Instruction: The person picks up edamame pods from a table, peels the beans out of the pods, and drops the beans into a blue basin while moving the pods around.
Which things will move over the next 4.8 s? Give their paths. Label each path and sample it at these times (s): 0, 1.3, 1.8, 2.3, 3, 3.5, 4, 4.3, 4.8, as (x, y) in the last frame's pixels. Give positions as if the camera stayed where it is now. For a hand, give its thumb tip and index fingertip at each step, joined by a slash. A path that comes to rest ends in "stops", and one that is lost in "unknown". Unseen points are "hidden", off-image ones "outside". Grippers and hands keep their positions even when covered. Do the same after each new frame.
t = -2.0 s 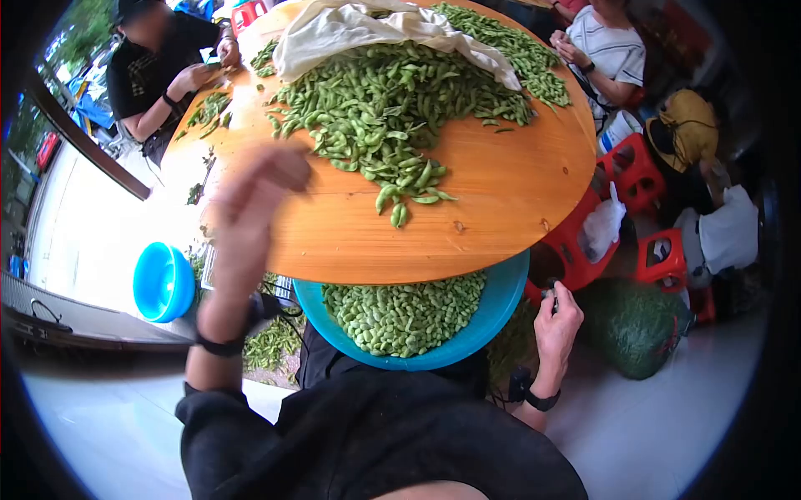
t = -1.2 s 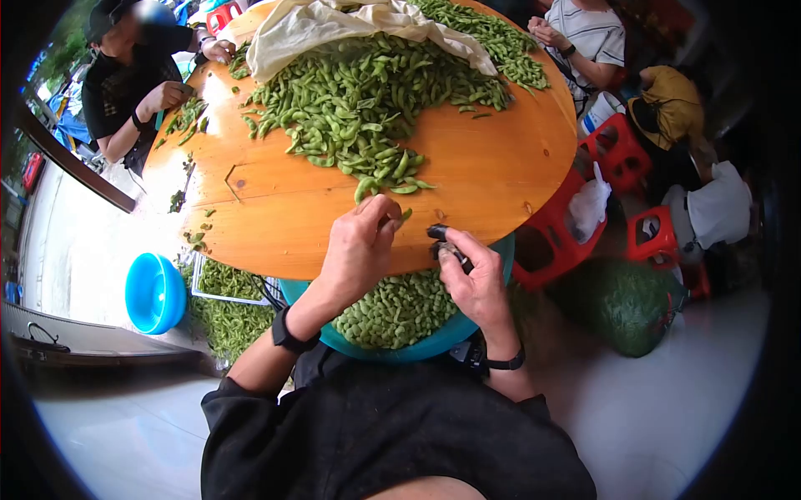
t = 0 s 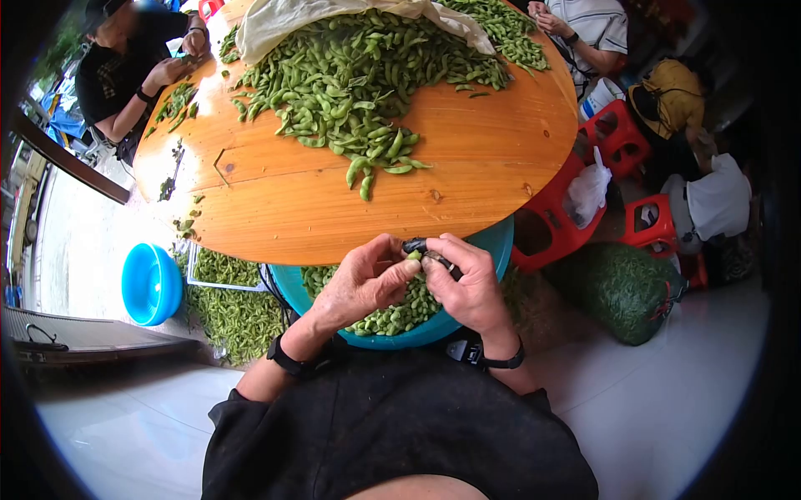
green edamame pod: (365, 187) (367, 178) (407, 232) (409, 247) (401, 247) (409, 237) (413, 245) (411, 244) (441, 234)
left hand: (417, 263)/(404, 279) (363, 196)/(356, 182) (398, 235)/(399, 243) (394, 241)/(396, 256) (397, 240)/(398, 264) (400, 239)/(408, 234) (401, 243)/(398, 255) (396, 237)/(397, 254) (396, 254)/(407, 239)
right hand: (425, 263)/(417, 250) (512, 233)/(512, 215) (418, 243)/(404, 226) (426, 246)/(411, 234) (420, 249)/(404, 245) (422, 242)/(426, 228) (421, 247)/(413, 235) (418, 248)/(409, 236) (448, 241)/(450, 229)

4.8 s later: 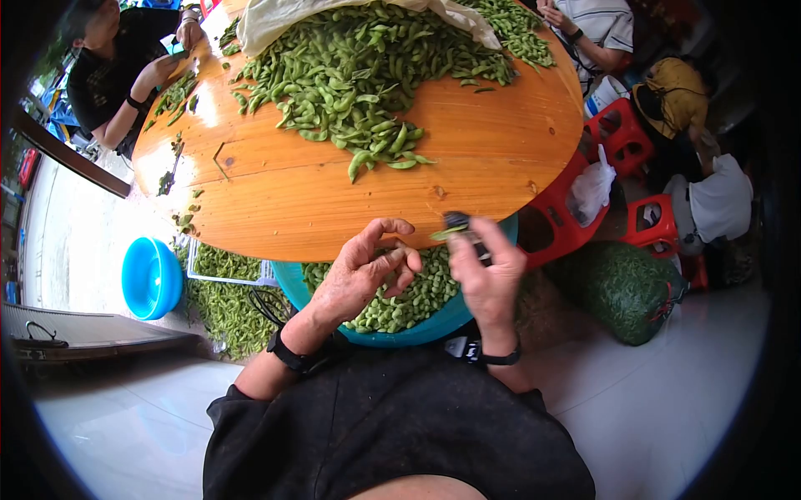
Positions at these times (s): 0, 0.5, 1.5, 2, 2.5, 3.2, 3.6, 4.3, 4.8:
green edamame pod: (355, 165) (355, 165) (346, 160) (409, 233) (414, 247) (419, 261) (412, 272) (409, 258) hidden
left hand: (400, 251)/(411, 236) (414, 274)/(425, 225) (350, 177)/(347, 164) (402, 248)/(404, 243) (400, 258)/(400, 254) (400, 270)/(405, 261) (400, 259)/(407, 288) (401, 275)/(412, 264) (368, 183)/(369, 169)
right hand: (452, 239)/(454, 227) (442, 257)/(448, 219) (561, 219)/(571, 209) (435, 241)/(418, 221) (432, 254)/(420, 240) (433, 264)/(420, 254) (433, 261)/(420, 257) (432, 256)/(424, 240) (549, 239)/(554, 221)

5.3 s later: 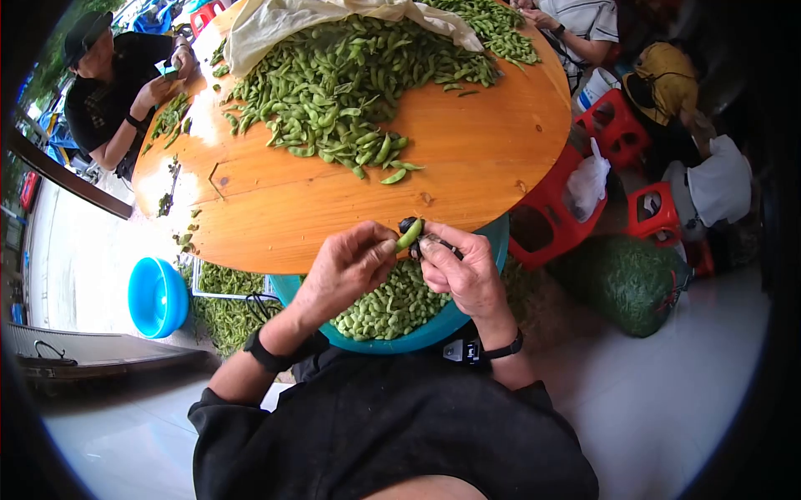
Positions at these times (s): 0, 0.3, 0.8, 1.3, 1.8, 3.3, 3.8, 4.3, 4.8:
green edamame pod: (409, 235) (402, 239) (410, 257) (400, 256) (391, 250) (394, 253) (405, 256) (544, 218) hidden
green edamame pod: (394, 176) (394, 176) (394, 176) (394, 176) (394, 176) (394, 176) (394, 176) (394, 176) (398, 203)
left hand: (391, 243)/(397, 251) (384, 251)/(385, 251) (398, 266)/(397, 275) (393, 264)/(400, 248) (387, 253)/(409, 237) (391, 256)/(400, 251) (400, 266)/(411, 265) (407, 275)/(412, 267) (395, 189)/(391, 182)
right hand: (424, 245)/(408, 228) (416, 254)/(399, 240) (418, 267)/(407, 261) (414, 269)/(408, 256) (407, 262)/(405, 243) (413, 265)/(411, 243) (419, 263)/(411, 248) (558, 224)/(564, 215) (492, 233)/(485, 217)

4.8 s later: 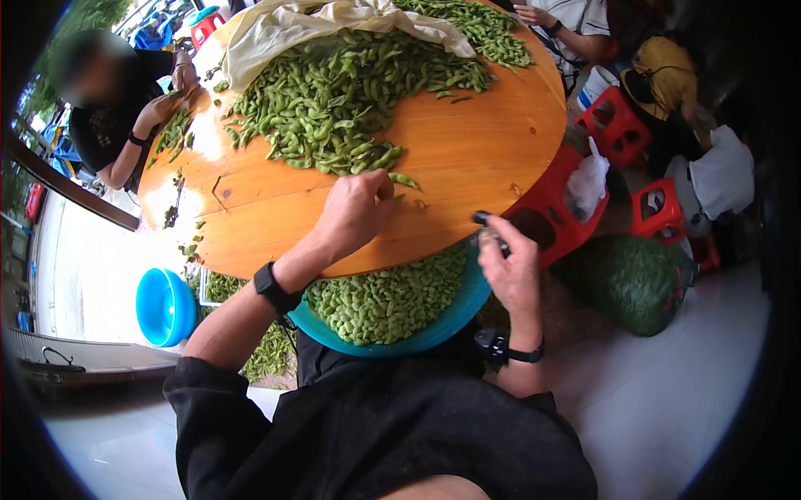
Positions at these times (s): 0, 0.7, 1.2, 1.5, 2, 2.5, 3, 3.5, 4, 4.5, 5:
green edamame pod: (389, 211) (397, 250) (402, 262) (400, 266) (391, 260) hidden hidden hidden hidden hidden hidden
green edamame pod: (404, 180) (404, 180) (404, 180) (404, 180) (404, 180) (405, 181) (432, 233) (401, 255) (396, 241) (388, 241) (517, 210)
left hand: (389, 197)/(385, 191) (385, 258)/(379, 252) (408, 266)/(401, 260) (392, 269)/(401, 259) (390, 267)/(410, 248) (386, 197)/(396, 186) (415, 241)/(417, 238) (385, 256)/(390, 264) (397, 255)/(390, 258) (387, 244)/(393, 251) (401, 316)/(410, 311)
right hand: (485, 237)/(478, 221) (405, 261)/(390, 252) (412, 277)/(408, 264) (412, 276)/(408, 262) (409, 270)/(407, 252) (547, 246)/(554, 228) (450, 247)/(437, 229) (420, 252)/(403, 246) (405, 251)/(399, 242) (400, 256)/(398, 241) (528, 225)/(528, 213)

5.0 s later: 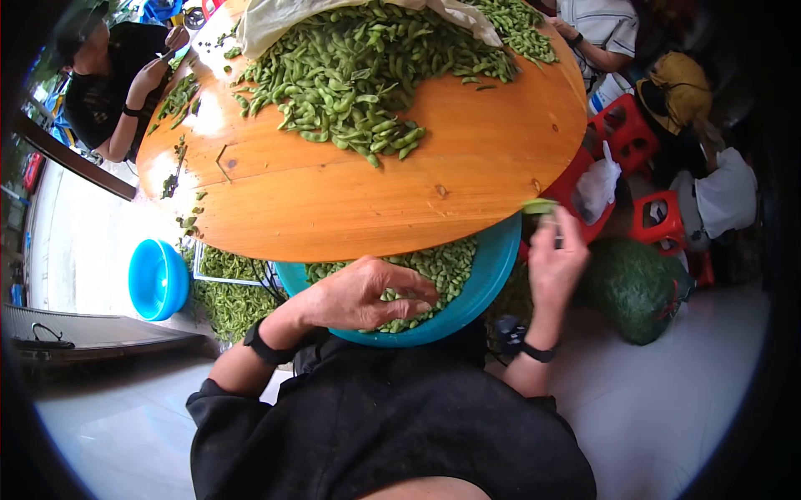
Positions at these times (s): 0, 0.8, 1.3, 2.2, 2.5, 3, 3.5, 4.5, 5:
green edamame pod: (373, 159) (420, 230) (417, 263) (405, 242) (407, 246) (563, 224) hidden hidden hidden
green edamame pod: hidden hidden hidden hidden hidden hidden (369, 143) (417, 262) (411, 252)
left hand: (419, 306)/(428, 301) (408, 243)/(411, 240) (399, 259)/(408, 262) (403, 244)/(417, 249) (399, 249)/(417, 239) (400, 231)/(409, 221) (369, 145)/(374, 136) (402, 263)/(398, 261) (412, 259)/(407, 258)
right hand: (549, 222)/(549, 210) (439, 244)/(427, 223) (439, 254)/(422, 251) (424, 256)/(423, 239) (424, 251)/(422, 238) (581, 242)/(589, 228) (521, 235)/(521, 219) (438, 257)/(422, 253) (427, 264)/(419, 251)

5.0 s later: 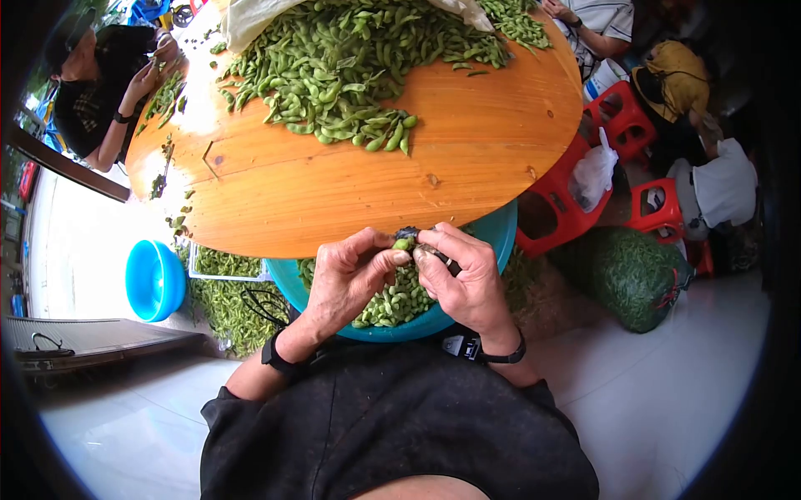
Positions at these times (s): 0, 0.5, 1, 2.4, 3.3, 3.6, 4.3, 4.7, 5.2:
green edamame pod: (404, 142) (404, 142) (404, 142) (429, 207) (414, 254) (413, 250) (404, 236) (446, 234) hidden
left hand: (402, 252)/(398, 251) (391, 232)/(405, 253) (388, 251)/(408, 240) (414, 216)/(416, 216) (418, 262)/(416, 256) (404, 239)/(409, 260) (405, 242)/(425, 238) (402, 269)/(423, 241) (365, 324)/(374, 320)
right hand: (418, 258)/(410, 244) (413, 255)/(410, 240) (409, 254)/(407, 237) (451, 222)/(437, 200) (430, 256)/(426, 241) (426, 252)/(423, 241) (428, 244)/(426, 227) (465, 241)/(465, 227) (352, 243)/(343, 229)

